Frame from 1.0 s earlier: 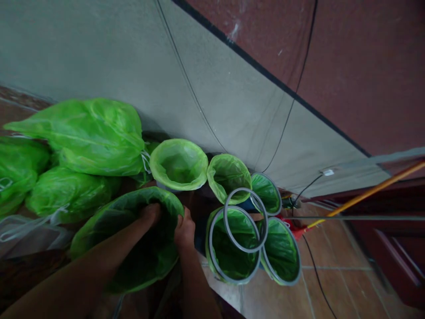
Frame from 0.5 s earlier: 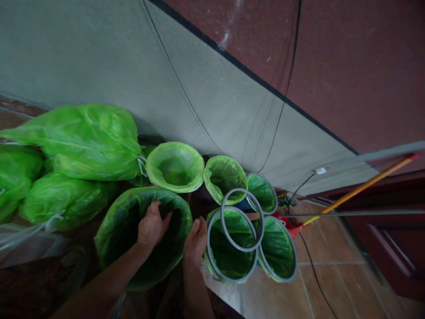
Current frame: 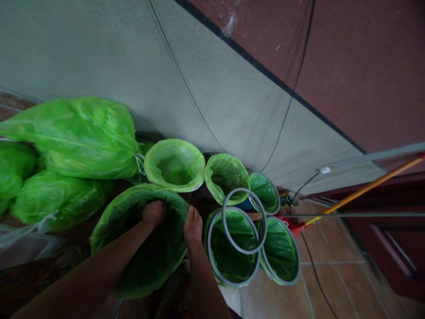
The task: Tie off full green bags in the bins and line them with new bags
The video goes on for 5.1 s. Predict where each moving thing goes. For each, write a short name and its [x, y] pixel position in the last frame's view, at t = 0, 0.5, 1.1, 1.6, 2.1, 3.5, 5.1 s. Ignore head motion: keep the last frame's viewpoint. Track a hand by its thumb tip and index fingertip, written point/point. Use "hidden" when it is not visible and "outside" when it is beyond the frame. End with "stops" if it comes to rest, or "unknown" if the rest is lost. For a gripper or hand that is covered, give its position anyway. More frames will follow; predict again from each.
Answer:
large bin with green bag liner: [141, 240] [141, 242] [140, 244] [139, 245] [133, 249] [133, 250] [123, 251]
right hand: [192, 208]/[185, 206] [197, 203]/[191, 200] [182, 211]/[181, 200] [177, 213]/[188, 200] [178, 208]/[176, 207] [168, 197]/[161, 196] [197, 232]/[201, 224]

